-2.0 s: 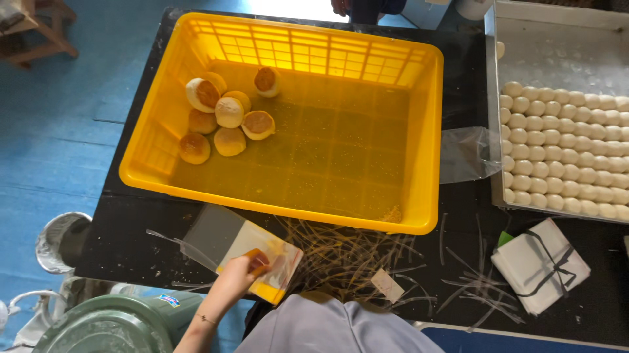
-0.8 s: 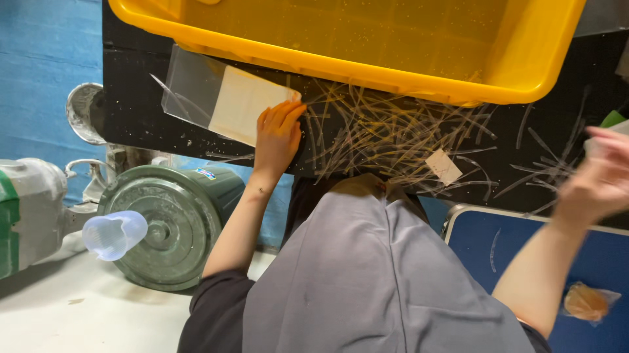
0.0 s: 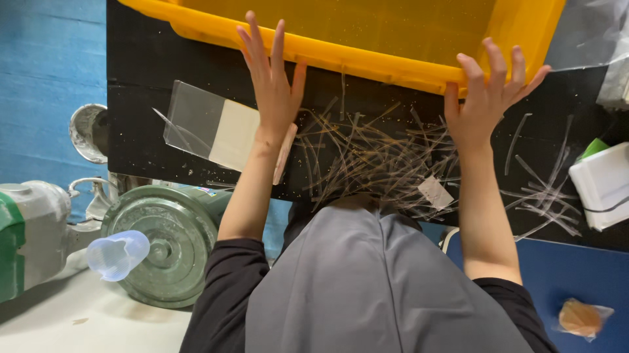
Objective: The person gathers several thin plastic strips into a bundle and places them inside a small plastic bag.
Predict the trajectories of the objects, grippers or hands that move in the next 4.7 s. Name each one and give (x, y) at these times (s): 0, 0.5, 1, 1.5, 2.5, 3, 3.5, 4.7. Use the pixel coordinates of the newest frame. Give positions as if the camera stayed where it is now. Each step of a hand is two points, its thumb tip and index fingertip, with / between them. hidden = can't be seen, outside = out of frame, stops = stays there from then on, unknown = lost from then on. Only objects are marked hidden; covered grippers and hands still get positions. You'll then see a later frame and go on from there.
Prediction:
yellow plastic crate: (349, 34) (270, 50) stops
bundle of thin plastic strips: (374, 159) (374, 159) (335, 118) (266, 162) (276, 137) (304, 113) (279, 137) (291, 133)
left hand: (305, 63)/(286, 38) (332, 121)/(324, 116) (333, 116)/(330, 111) (252, 152)/(255, 141) (261, 142)/(262, 138) (273, 127)/(286, 110) (257, 127)/(254, 146) (277, 128)/(289, 134)
right hand: (456, 85)/(461, 67) (339, 86)/(337, 81) (328, 128)/(341, 105) (294, 132)/(289, 119) (307, 155)/(311, 143) (277, 131)/(278, 126) (302, 150)/(303, 151) (329, 142)/(337, 111)

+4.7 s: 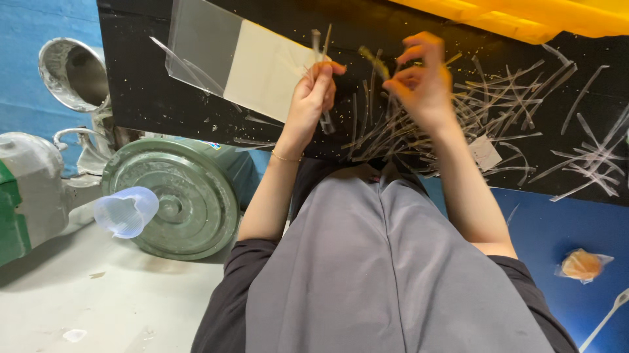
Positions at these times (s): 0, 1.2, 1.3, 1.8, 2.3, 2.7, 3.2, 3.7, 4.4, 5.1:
bundle of thin plastic strips: (321, 78) (355, 60) (356, 61) (362, 77) (363, 89) (365, 88) (414, 70) (347, 61) (316, 76) (344, 84)
left hand: (330, 73)/(341, 80) (372, 63)/(362, 70) (365, 54)/(363, 68) (372, 71)/(381, 75) (375, 90)/(381, 89) (374, 87)/(385, 89) (433, 92)/(436, 82) (354, 71)/(366, 58) (335, 84)/(332, 77) (358, 89)/(364, 87)
right hand: (387, 91)/(408, 52) (417, 80)/(421, 79) (425, 84)/(430, 84) (424, 115)/(429, 91) (444, 115)/(440, 100) (452, 101)/(454, 86) (432, 91)/(453, 76) (415, 80)/(418, 66) (367, 93)/(379, 81) (371, 86)/(392, 73)

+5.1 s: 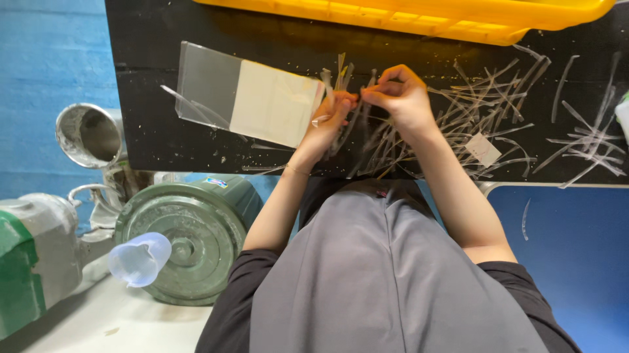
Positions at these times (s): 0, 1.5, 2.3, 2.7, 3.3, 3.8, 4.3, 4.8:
bundle of thin plastic strips: (337, 103) (325, 108) (385, 85) (380, 87) (386, 78) (327, 71) (302, 86) (279, 96)
left hand: (350, 106)/(355, 103) (340, 112)/(339, 115) (407, 104)/(403, 89) (392, 97)/(396, 96) (411, 101)/(405, 96) (339, 72)/(352, 72) (309, 78)/(313, 75) (285, 87)/(286, 93)
right hand: (362, 102)/(379, 88) (391, 157)/(383, 151) (397, 89)/(406, 80) (436, 74)/(438, 53) (435, 107)/(435, 59) (394, 104)/(393, 91) (364, 142)/(359, 140) (342, 80)/(340, 79)

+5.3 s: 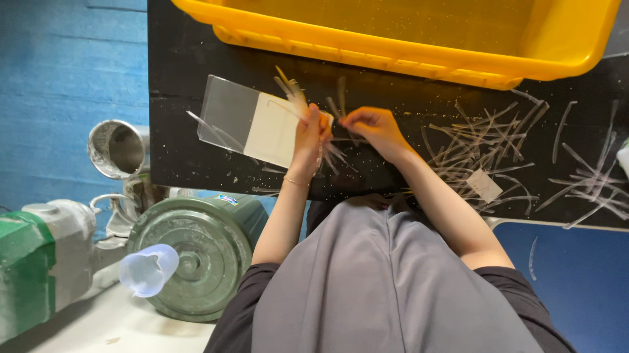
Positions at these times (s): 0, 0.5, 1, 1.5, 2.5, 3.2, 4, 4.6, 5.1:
bundle of thin plastic strips: (310, 120) (329, 117) (367, 122) (366, 135) (356, 120) (366, 127) (412, 118) (407, 121) (383, 131)
left hand: (310, 108)/(323, 130) (338, 112)/(339, 124) (381, 125)/(384, 127) (378, 130)/(373, 135) (373, 120)/(367, 127) (381, 127)/(383, 131) (439, 143)/(431, 118) (429, 146)/(432, 142) (401, 144)/(405, 143)
right hand: (349, 130)/(347, 128) (396, 139)/(396, 131) (376, 143)/(383, 131) (418, 142)/(414, 125) (462, 182)/(465, 148) (478, 169)/(472, 161) (419, 130)/(421, 125) (410, 128)/(413, 126) (457, 148)/(448, 137)

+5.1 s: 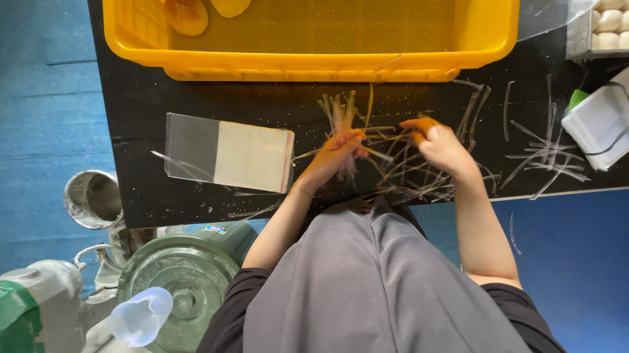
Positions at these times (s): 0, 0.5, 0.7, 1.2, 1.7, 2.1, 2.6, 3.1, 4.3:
bundle of thin plastic strips: (343, 135) (343, 139) (346, 137) (344, 138) (314, 137) (306, 147) (329, 143) (312, 145) (329, 145)
left hand: (362, 145)/(366, 143) (356, 144)/(364, 152) (368, 141)/(372, 148) (356, 144)/(363, 156) (328, 143)/(331, 143) (328, 151)/(317, 156) (357, 152)/(349, 154) (328, 155)/(321, 159) (340, 150)/(345, 146)
right hand: (413, 140)/(404, 131) (377, 138)/(377, 132) (368, 140)/(362, 132) (390, 132)/(381, 105) (375, 136)/(375, 117) (373, 145)/(371, 139) (363, 146)/(376, 135) (408, 141)/(394, 133) (414, 163)/(414, 158)

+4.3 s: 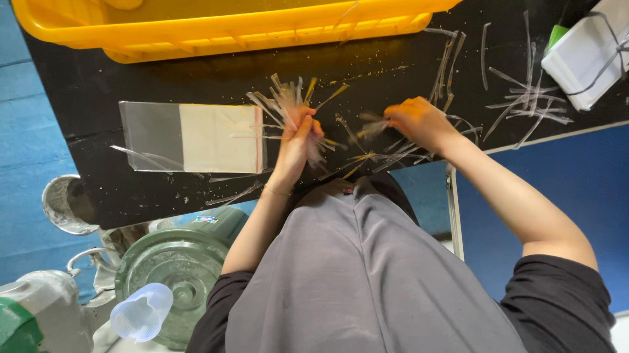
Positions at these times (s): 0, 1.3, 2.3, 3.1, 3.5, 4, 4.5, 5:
bundle of thin plastic strips: (298, 120) (295, 110) (311, 104) (308, 105) (308, 106) (312, 106) (303, 104) (298, 109)
tied stack of white plastic bags: (590, 57) (590, 57) (590, 57) (607, 52) outside outside stops
left hand: (310, 123)/(315, 119) (310, 109)/(307, 97) (313, 100)/(320, 112) (316, 102)/(311, 111) (316, 103)/(313, 105) (318, 104)/(315, 102) (309, 103)/(306, 102) (306, 108)/(301, 105)
right hand: (391, 128)/(390, 123) (432, 80)/(438, 59) (425, 55)/(428, 60) (544, 70)/(567, 50) (585, 63)/(590, 52) (557, 14)/(563, 16) (530, 97)/(547, 86) (514, 86)/(527, 68)

